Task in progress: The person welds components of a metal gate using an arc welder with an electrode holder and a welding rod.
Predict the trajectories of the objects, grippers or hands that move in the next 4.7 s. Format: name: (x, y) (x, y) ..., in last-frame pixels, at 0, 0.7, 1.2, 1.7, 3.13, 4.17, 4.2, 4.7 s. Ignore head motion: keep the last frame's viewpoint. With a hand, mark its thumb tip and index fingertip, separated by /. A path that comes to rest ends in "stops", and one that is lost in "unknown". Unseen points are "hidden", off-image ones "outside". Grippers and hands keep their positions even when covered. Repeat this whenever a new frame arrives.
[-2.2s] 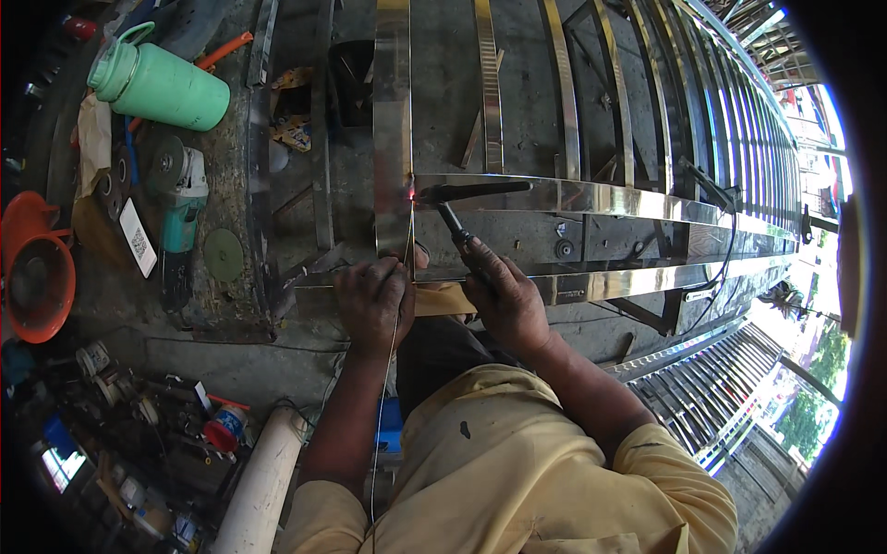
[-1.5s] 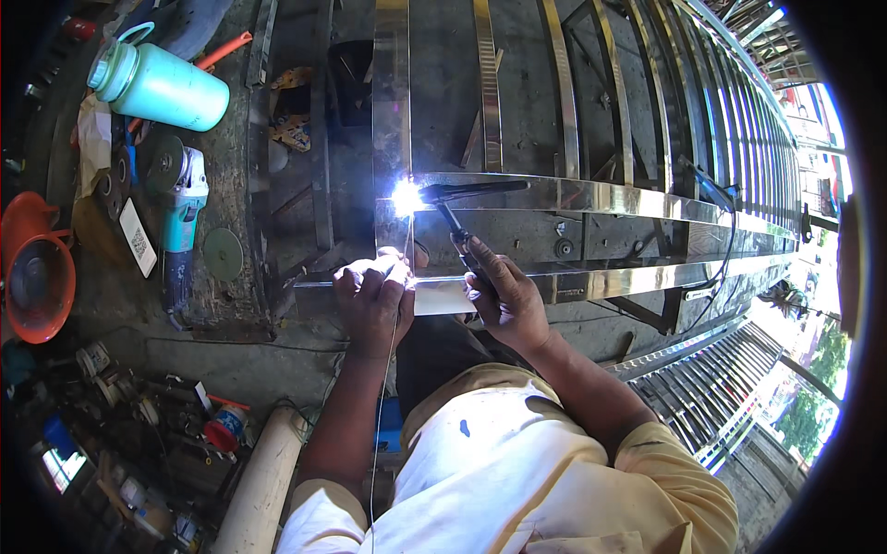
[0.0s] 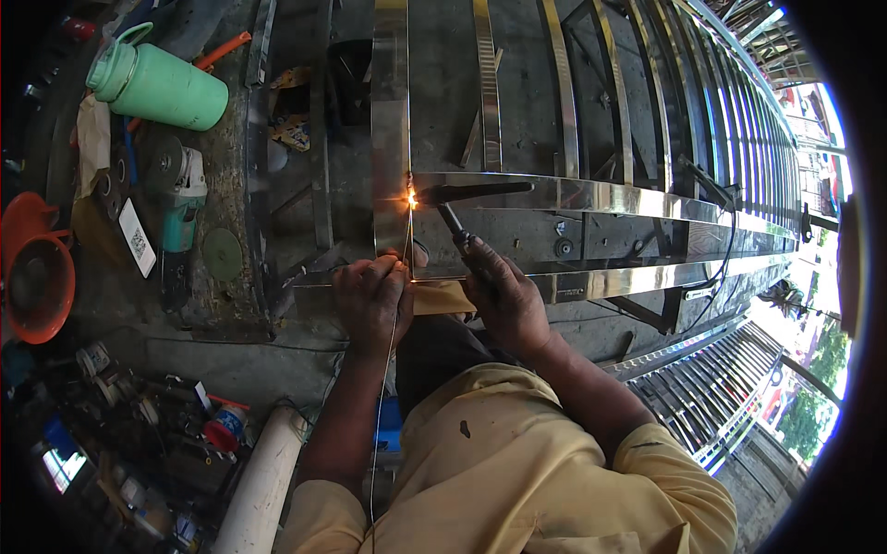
black welding torch: (459, 235) (460, 237) (460, 238) (459, 239) (460, 241) (462, 243) (463, 243) (480, 217)
thin metal welding rod: (388, 353) (388, 354) (388, 354) (388, 354) (388, 351) (389, 352) (388, 352) (317, 147)
left hand: (406, 275)/(402, 269) (407, 275)/(402, 269) (407, 276)/(403, 268) (411, 277)/(404, 269) (408, 277)/(402, 267) (409, 277)/(403, 266) (408, 276)/(403, 266) (354, 166)/(354, 163)
right hand: (471, 283)/(474, 240) (473, 286)/(475, 240) (472, 285)/(475, 242) (472, 290)/(472, 244) (474, 289)/(475, 246) (477, 287)/(479, 245) (477, 287)/(482, 243) (493, 262)/(517, 215)

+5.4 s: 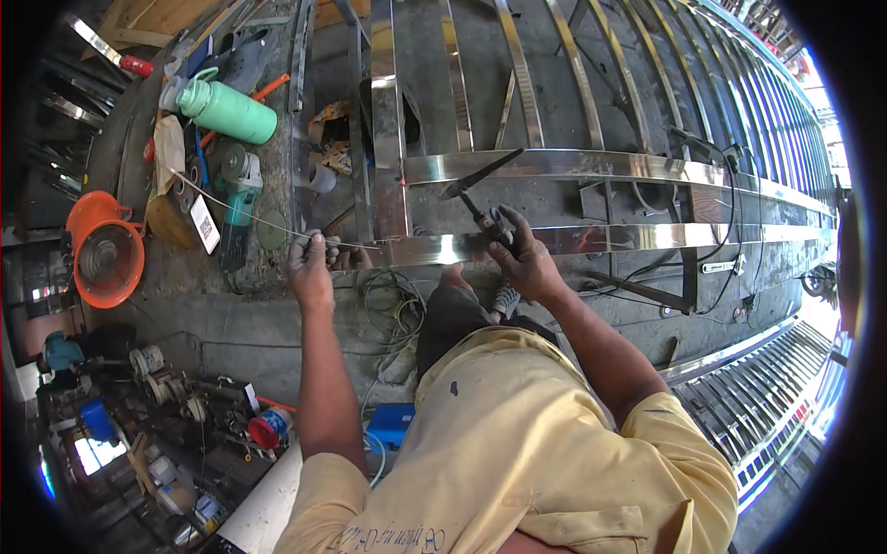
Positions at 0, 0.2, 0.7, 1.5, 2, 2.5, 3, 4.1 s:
black welding torch: (482, 220) (456, 241) (442, 244) (432, 249) (418, 250) stops
thin metal welding rod: (270, 226) (280, 234) (283, 245) (286, 238) (266, 231) stops
left hand: (317, 232)/(319, 231) (328, 238)/(328, 238) (322, 250)/(325, 249) (327, 244)/(328, 244) stops
right hand: (496, 247)/(507, 208) (476, 271)/(478, 227) (466, 277)/(461, 234) (456, 287)/(449, 242) (441, 285)/(430, 242) stops

